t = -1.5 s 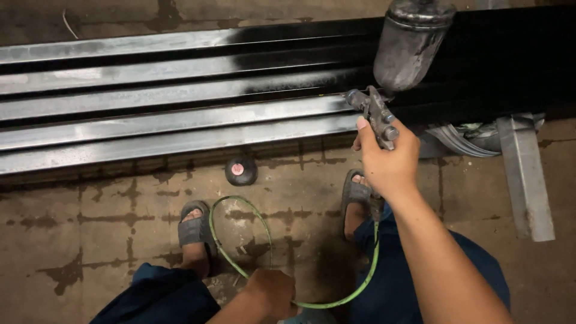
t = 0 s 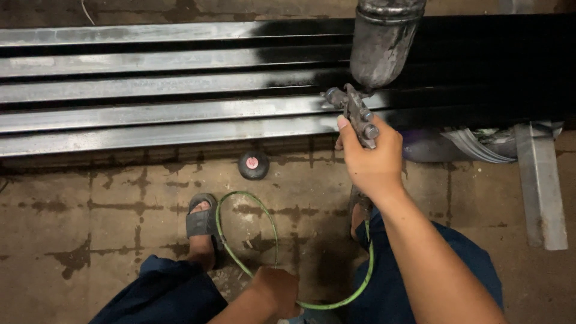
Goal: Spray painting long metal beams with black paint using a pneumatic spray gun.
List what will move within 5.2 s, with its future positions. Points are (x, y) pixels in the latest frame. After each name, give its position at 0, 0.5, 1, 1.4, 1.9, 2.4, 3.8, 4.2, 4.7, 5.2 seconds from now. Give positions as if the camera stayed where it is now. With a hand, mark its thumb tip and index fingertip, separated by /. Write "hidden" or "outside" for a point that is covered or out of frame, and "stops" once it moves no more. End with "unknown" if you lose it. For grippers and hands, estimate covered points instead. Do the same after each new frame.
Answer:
gray pneumatic spray gun with paint cup: (364, 90) (347, 91) (330, 94) (319, 94) (338, 94) (366, 94) (437, 98) (470, 91) (494, 88) (459, 78)
green air hose: (304, 304) (303, 307) (301, 308) (299, 307) (301, 309) (308, 305) (320, 301) (323, 297) (331, 295) (327, 293)
left hand: (305, 314)/(288, 298) (303, 313)/(291, 295) (304, 315)/(289, 294) (303, 317)/(286, 300) (304, 316)/(287, 299) (308, 314)/(293, 295) (314, 310)/(286, 308) (312, 305)/(295, 300) (322, 303)/(306, 292) (313, 297)/(300, 290)
right hand: (342, 120)/(343, 144) (328, 121)/(331, 147) (317, 126)/(317, 145) (304, 127)/(301, 144) (319, 124)/(322, 151) (345, 124)/(345, 148) (409, 120)/(401, 147) (440, 110)/(429, 117) (458, 98)/(453, 119) (432, 98)/(421, 125)

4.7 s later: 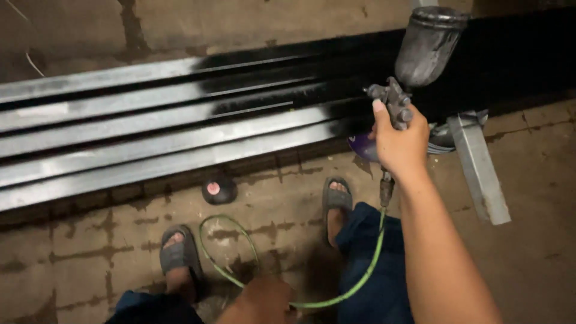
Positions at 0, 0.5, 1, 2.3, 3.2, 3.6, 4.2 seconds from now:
gray pneumatic spray gun with paint cup: (405, 90) (375, 86) (352, 89) (297, 94) (255, 103) (259, 102) (280, 98)
green air hose: (299, 304) (294, 303) (291, 307) (283, 312) stops
left hand: (298, 314)/(282, 306) (288, 310)/(276, 306) (282, 304)/(275, 306) (296, 323)/(276, 318) outside outside/(272, 322) outside/(274, 320)
right hand: (379, 102)/(380, 121) (358, 105)/(353, 130) (336, 111)/(338, 134) (284, 121)/(289, 135) (248, 133)/(254, 146) (249, 130)/(258, 145) (267, 122)/(273, 138)

